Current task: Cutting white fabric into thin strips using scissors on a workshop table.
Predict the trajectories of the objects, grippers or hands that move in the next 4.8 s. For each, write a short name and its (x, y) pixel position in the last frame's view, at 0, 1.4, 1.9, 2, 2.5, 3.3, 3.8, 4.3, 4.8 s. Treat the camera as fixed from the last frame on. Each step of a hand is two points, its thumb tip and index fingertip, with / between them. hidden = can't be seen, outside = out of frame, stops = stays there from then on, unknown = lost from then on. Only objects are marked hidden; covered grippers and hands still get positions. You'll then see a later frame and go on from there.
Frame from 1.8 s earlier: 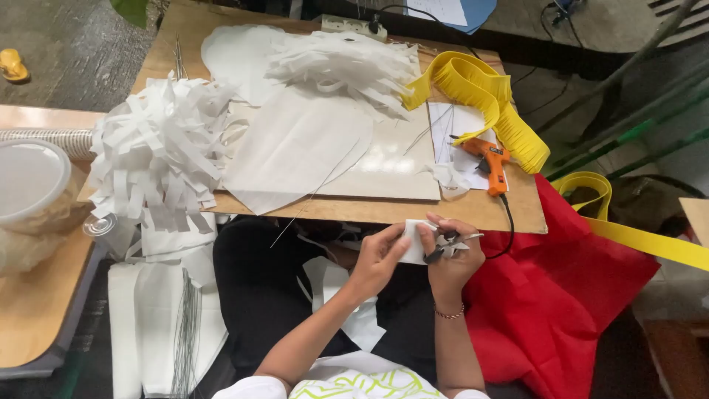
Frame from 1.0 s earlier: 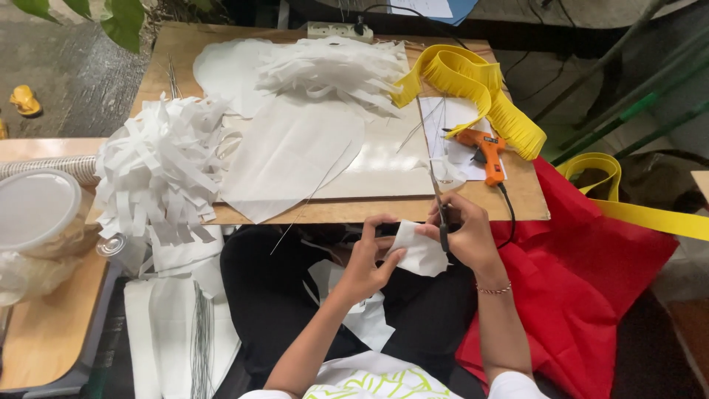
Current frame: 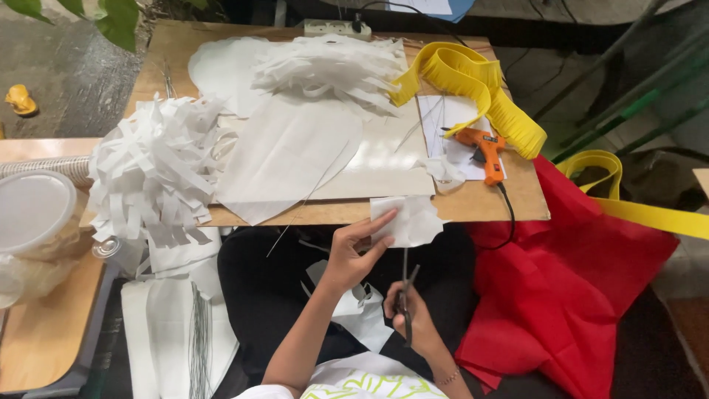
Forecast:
black-handled scissors: (405, 299) (407, 278) (409, 274) (411, 272) (413, 268) (413, 265) (411, 268) (410, 268) (402, 278)
folded white fabric piece: (404, 221) (410, 232) (413, 237) (417, 239) (414, 242) (409, 245) (407, 248) (405, 251) (374, 243)
left hand: (393, 239)/(393, 210) (400, 248)/(401, 223) (401, 251)/(406, 222) (403, 255)/(407, 227) (405, 260)/(408, 231) (404, 263)/(408, 233) (402, 266)/(407, 238) (400, 270)/(408, 246) (380, 259)/(380, 233)
right hand: (397, 319)/(388, 294) (398, 295)/(398, 283) (395, 288)/(395, 280) (398, 287)/(397, 279) (396, 285)/(397, 277) (395, 281)/(399, 276) (395, 283)/(394, 276) (393, 281)/(393, 276) (408, 295)/(381, 282)

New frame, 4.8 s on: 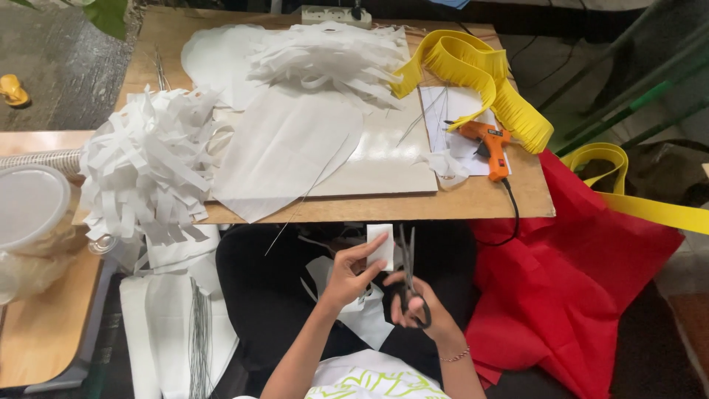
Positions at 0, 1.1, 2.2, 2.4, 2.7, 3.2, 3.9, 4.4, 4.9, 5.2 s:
black-handled scissors: (409, 282) (392, 253) (405, 248) (403, 250) (395, 253) (404, 180) (419, 191) (432, 201) (384, 279) (388, 269)
folded white fabric piece: (380, 246) (359, 271) (372, 266) (369, 270) (367, 276) (374, 230) (368, 238) (372, 241) (370, 231) (379, 230)
left hand: (386, 262)/(386, 235) (343, 275)/(347, 273) (363, 272)/(367, 275) (359, 284)/(366, 274) (364, 280)/(377, 274) (374, 240)/(381, 213) (372, 255)/(372, 226) (370, 255)/(370, 226) (370, 243)/(365, 216) (379, 247)/(376, 219)
right hand: (416, 300)/(387, 284) (370, 260)/(381, 257) (381, 250)/(390, 251) (377, 257)/(386, 259) (373, 255)/(381, 252) (366, 197)/(383, 178) (376, 216)/(397, 198) (391, 221)/(407, 200) (367, 311)/(363, 272) (376, 302)/(368, 271)

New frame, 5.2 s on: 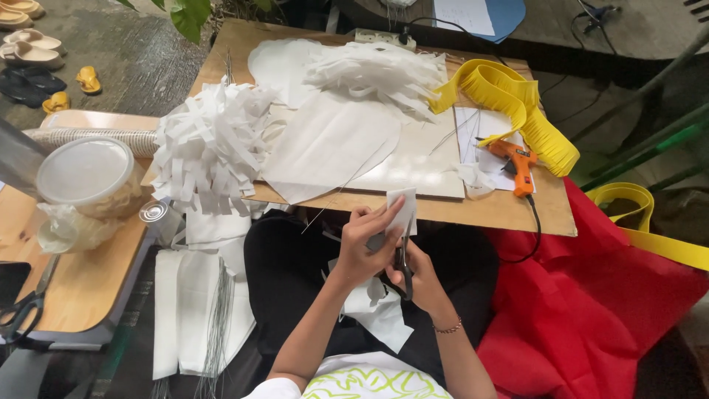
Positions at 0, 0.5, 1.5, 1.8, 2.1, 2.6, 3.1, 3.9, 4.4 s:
black-handled scissors: (404, 255) (409, 248) (411, 249) (414, 249) (413, 249) (417, 245) stops
folded white fabric piece: (402, 212) (407, 207) (409, 208) (412, 210) (412, 210) (415, 216) (415, 220) (417, 224) (394, 216)
left hand: (400, 228)/(401, 199) (404, 226)/(407, 194) (409, 231)/(408, 195) (411, 233)/(411, 195) (412, 236)/(411, 196) (414, 240)/(415, 202) (414, 243)/(414, 207) (412, 248)/(417, 215) (400, 235)/(397, 201)
right hand: (391, 281)/(385, 257) (395, 273)/(392, 256) (393, 269)/(396, 262) (398, 269)/(401, 259) (399, 268)/(399, 260) (400, 264)/(401, 257) (401, 262)/(404, 258) (404, 263)/(406, 257) (401, 263)/(402, 241)

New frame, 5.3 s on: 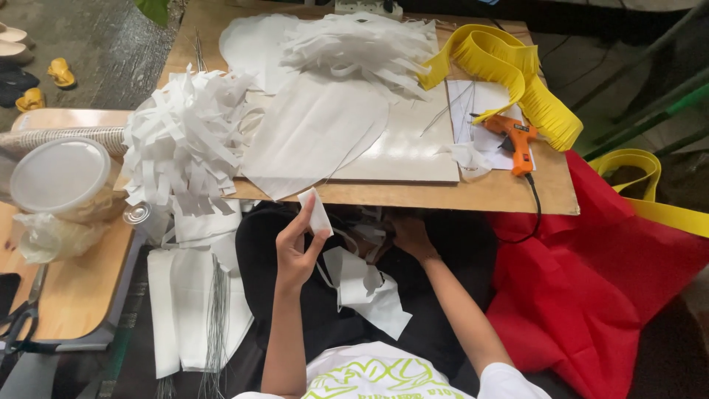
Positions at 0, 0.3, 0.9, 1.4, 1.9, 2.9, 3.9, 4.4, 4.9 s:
black-handled scissors: (390, 234) (385, 234) (449, 214) (479, 191) (526, 187) outside outside (436, 157) (433, 171)
folded white fabric piece: (316, 213) (318, 216) (381, 217) (315, 204) (298, 211) (267, 234) (256, 236) (340, 188) (383, 200)
long thin white fabric strip: hidden hidden (400, 233) (373, 225) (400, 202) (337, 111) hidden hidden hidden
left hand: (328, 230)/(310, 195) (332, 231)/(313, 195) (390, 226)/(390, 224) (321, 208)/(326, 206) (308, 215)/(309, 215) (270, 234)/(274, 243) (261, 241)/(252, 226) (350, 200)/(339, 166) (379, 214)/(381, 190)
right hand: (395, 234)/(391, 223) (391, 248)/(384, 230) (403, 235)/(431, 221) (430, 200)/(460, 195) (479, 175)/(510, 187) (360, 15)/(387, 4) outside/(444, 0) (398, 185)/(410, 165) (384, 192)/(410, 182)

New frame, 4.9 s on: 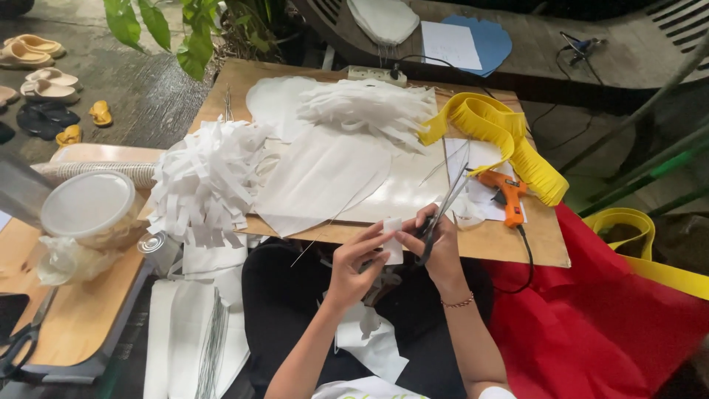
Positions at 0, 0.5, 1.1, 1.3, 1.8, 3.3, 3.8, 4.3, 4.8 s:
black-handled scissors: (438, 216) (439, 215) (403, 281) (405, 280) (405, 277) (410, 275) stops
folded white fabric piece: (392, 241) (396, 240) (398, 229) (403, 235) (402, 233) (412, 241) (414, 243) (415, 247) (415, 250)
left hand: (387, 253)/(391, 231) (392, 252)/(393, 228) (397, 250)/(393, 213) (401, 255)/(398, 219) (400, 253)/(396, 217) (405, 264)/(411, 221) (406, 266)/(414, 227) (406, 270)/(412, 232) (407, 272)/(411, 232)
right hand: (393, 234)/(417, 226) (393, 232)/(417, 224) (391, 306)/(382, 278) (392, 301)/(383, 276) (395, 294)/(393, 282) (400, 294)/(399, 286) (402, 293)/(401, 285) (400, 296)/(404, 291) (402, 297)/(404, 294)

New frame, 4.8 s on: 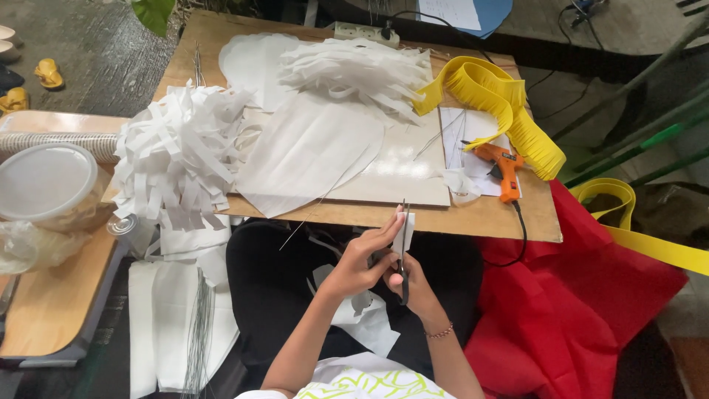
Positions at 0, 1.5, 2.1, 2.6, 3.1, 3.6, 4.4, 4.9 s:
black-handled scissors: (403, 256) (405, 253) (401, 246) (399, 240) (395, 236) (396, 231) (416, 222) (450, 220)
folded white fabric piece: (404, 233) (407, 236) (401, 231) (398, 225) (393, 223) (390, 224) (375, 241) (381, 243)
left hand: (396, 255)/(401, 214) (397, 259)/(405, 219) (390, 257)/(398, 216) (388, 254)/(399, 212) (385, 249)/(392, 210) (389, 250)/(390, 212) (374, 251)/(372, 217) (359, 247)/(354, 232)
right hand: (390, 279)/(391, 274) (394, 273)/(396, 273) (386, 263)/(389, 267) (387, 257)/(376, 255) (385, 253)/(372, 244) (382, 242)/(367, 223) (374, 238)/(394, 224) (403, 217)/(430, 217)

